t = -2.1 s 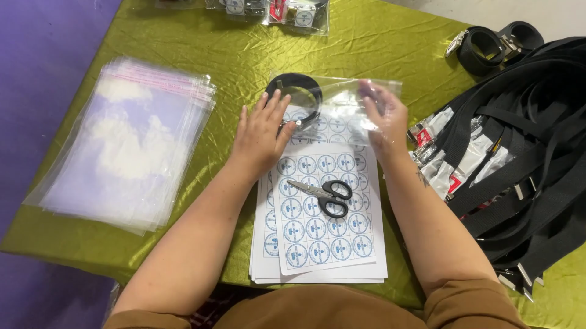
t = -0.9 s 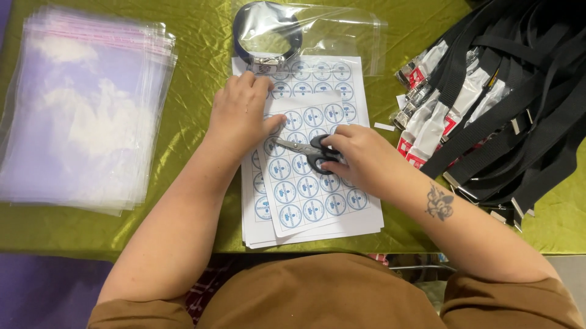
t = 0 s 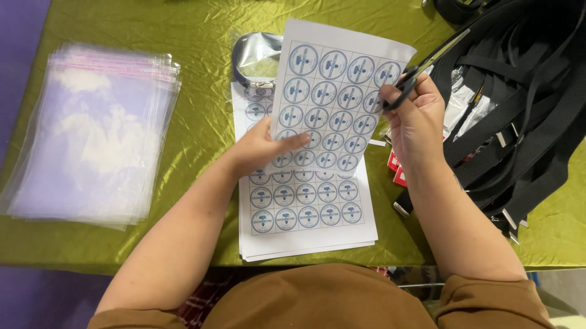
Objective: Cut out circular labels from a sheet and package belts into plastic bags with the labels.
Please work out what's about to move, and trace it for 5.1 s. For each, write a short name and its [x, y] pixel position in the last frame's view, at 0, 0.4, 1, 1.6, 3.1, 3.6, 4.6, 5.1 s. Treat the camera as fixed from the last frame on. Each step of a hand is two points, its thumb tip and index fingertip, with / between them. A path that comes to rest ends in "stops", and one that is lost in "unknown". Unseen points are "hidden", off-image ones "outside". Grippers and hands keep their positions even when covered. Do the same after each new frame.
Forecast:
black-handled scissors: [417, 72] [366, 135] [329, 192] [335, 169] [333, 165] stops
sheet of round blue labels: [331, 102] [261, 51] [199, 39] [252, 56] [260, 64] [258, 63] [260, 66] [269, 72]
left hand: [309, 133]/[302, 129] [269, 98]/[258, 115] [210, 87]/[214, 74] [263, 85]/[247, 105] [258, 97]/[259, 108] [261, 101]/[259, 109] [270, 107]/[260, 109] [276, 112]/[263, 111]
right hand: [382, 87]/[400, 83] [347, 149]/[349, 144] [326, 216]/[328, 197] [326, 194]/[319, 183] [323, 186]/[323, 184] [321, 182]/[326, 184] stops

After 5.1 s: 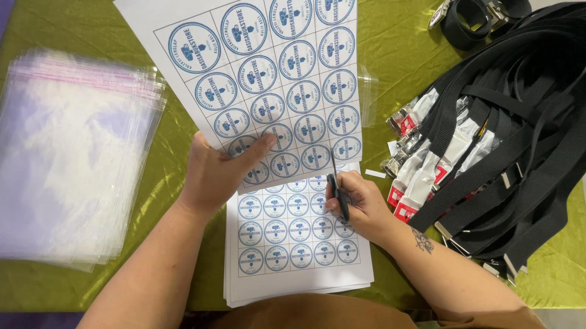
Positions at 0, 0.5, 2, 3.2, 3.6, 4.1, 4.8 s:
black-handled scissors: [336, 182] [336, 182] [344, 188] [349, 190] [350, 190] [353, 155] [357, 152]
sheet of round blue labels: [277, 90] [277, 91] [291, 104] [305, 112] [305, 112] [315, 121] [321, 127]
left hand: [280, 131]/[266, 127] [280, 135]/[264, 128] [291, 145]/[278, 135] [298, 157]/[288, 145] [299, 157]/[289, 144] [309, 167]/[297, 150] [312, 170]/[302, 151]
right hand: [322, 201]/[326, 200] [324, 199]/[327, 201] [327, 196]/[331, 199] [320, 192]/[330, 188] [327, 191]/[332, 186] [329, 189]/[328, 182] [329, 188]/[328, 178]

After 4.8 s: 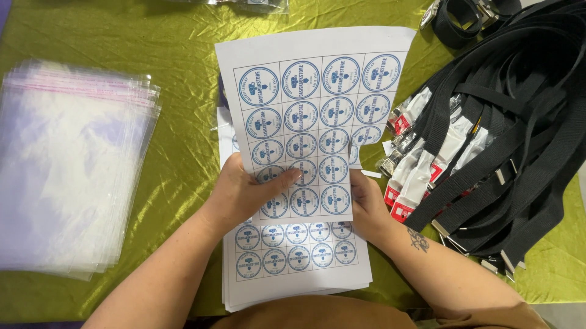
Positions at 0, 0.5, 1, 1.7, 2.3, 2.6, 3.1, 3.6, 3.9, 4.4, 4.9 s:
black-handled scissors: [351, 152] [352, 149] [356, 146] [362, 148] [367, 146] [366, 142] [374, 141] [378, 138] [379, 138] [385, 137] [383, 134]
sheet of round blue labels: [313, 128] [314, 130] [319, 135] [318, 147] [320, 152] [319, 151] [324, 158] [327, 164] [326, 164] [329, 170] [329, 170]
left hand: [305, 171]/[295, 152] [304, 174]/[295, 154] [308, 177]/[302, 159] [314, 183]/[310, 162] [318, 190]/[316, 171] [317, 190]/[314, 170] [321, 195]/[318, 180] [322, 200]/[320, 186] [323, 201]/[321, 186] [324, 205]/[323, 188] [323, 206]/[322, 186]
right hand: [323, 188]/[322, 178] [326, 185]/[324, 176] [331, 182]/[327, 173] [333, 178]/[328, 174] [331, 177]/[326, 170] [333, 179]/[327, 172] [342, 172]/[335, 166] [344, 172]/[338, 165] [344, 172]/[339, 165] [350, 170]/[344, 164] [349, 172]/[342, 163]

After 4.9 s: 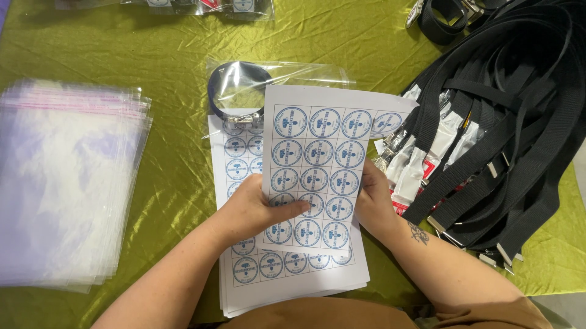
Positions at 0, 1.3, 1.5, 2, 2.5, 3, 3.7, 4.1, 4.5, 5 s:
black-handled scissors: [371, 133] [373, 150] [376, 150] [372, 148] [359, 149] [353, 150] [380, 137] [375, 139] [387, 144] [382, 148]
sheet of round blue labels: [318, 171] [319, 175] [321, 178] [262, 120] [274, 178] [315, 199] [316, 197] [323, 210] [305, 221] [305, 221]
strip of five round labels: hidden hidden [398, 124] [358, 122] [358, 122] [358, 122] [358, 122] [359, 118] [333, 155] [246, 153]
left hand: [313, 206]/[313, 186] [309, 210]/[309, 192] [309, 214]/[309, 195] [296, 171]/[291, 159] [236, 131]/[223, 102] [307, 233]/[312, 184] [287, 168]/[272, 128] [265, 180]/[271, 148] [303, 196]/[296, 138] [272, 165]/[274, 130]
right hand: [339, 171]/[333, 163] [348, 159]/[340, 155] [350, 157]/[342, 157] [347, 156]/[347, 157] [334, 167]/[342, 153] [338, 171]/[360, 146] [361, 147]/[373, 135] [357, 148]/[369, 136] [350, 166]/[359, 148] [345, 157]/[357, 148]

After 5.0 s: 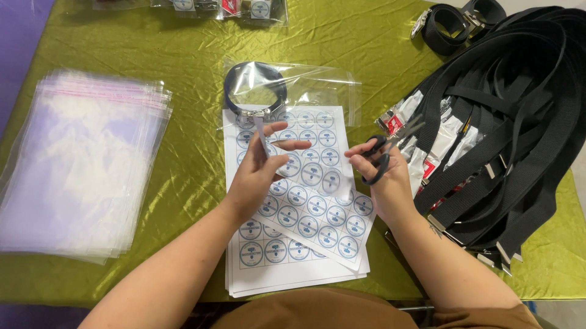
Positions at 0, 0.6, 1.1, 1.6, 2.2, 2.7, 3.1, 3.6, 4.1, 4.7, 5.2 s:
black-handled scissors: [386, 150] [364, 164] [386, 154] [364, 168] [348, 175] [360, 172] [361, 170] [338, 182] [320, 200] [320, 198] [319, 195]
strip of five round labels: [264, 142] [291, 221] [299, 158] [259, 162] [302, 203] [290, 173] [258, 164] [241, 171] [233, 171] [238, 177] [233, 177]
left hand: [283, 160]/[286, 128] [306, 183]/[333, 211] [316, 181]/[319, 174] [307, 169]/[309, 181] [314, 241]/[310, 227] [312, 186]/[314, 181] [302, 176]/[304, 180] [296, 160]/[298, 161] [299, 171]/[298, 163] [304, 177]/[298, 171] [303, 173]/[297, 166]
right hand: [351, 157]/[363, 149] [334, 171]/[347, 162] [354, 154]/[365, 152] [334, 173]/[344, 166] [321, 192]/[327, 178] [333, 176]/[341, 169] [331, 178]/[342, 169] [326, 198]/[317, 186] [314, 228]/[303, 208] [315, 227]/[302, 208] [310, 222]/[304, 210]

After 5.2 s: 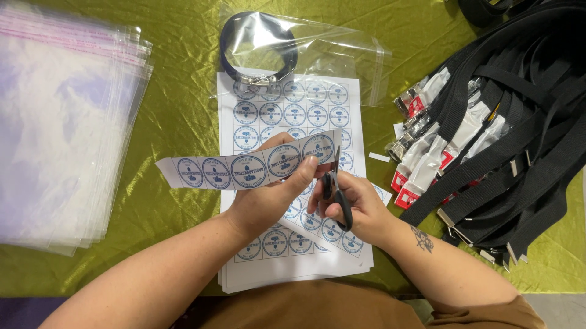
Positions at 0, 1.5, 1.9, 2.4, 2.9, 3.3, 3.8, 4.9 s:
black-handled scissors: [334, 182] [337, 181] [336, 179] [338, 178] [386, 159] [337, 191] stops
strip of five round labels: [251, 169] [256, 173] [254, 173] [254, 173] [289, 161] [251, 155] [268, 165] [273, 166]
left hand: [321, 156]/[312, 147] [319, 162]/[310, 166] [318, 161]/[309, 165] [319, 162]/[311, 164] [328, 161]/[317, 155] [298, 141]/[294, 132] [319, 156]/[311, 150] [320, 160]/[310, 155]
right hand: [325, 213]/[314, 196] [322, 205]/[321, 200] [321, 200]/[319, 198] [322, 195]/[325, 196] [356, 165]/[361, 170] [335, 217]/[311, 202] stops

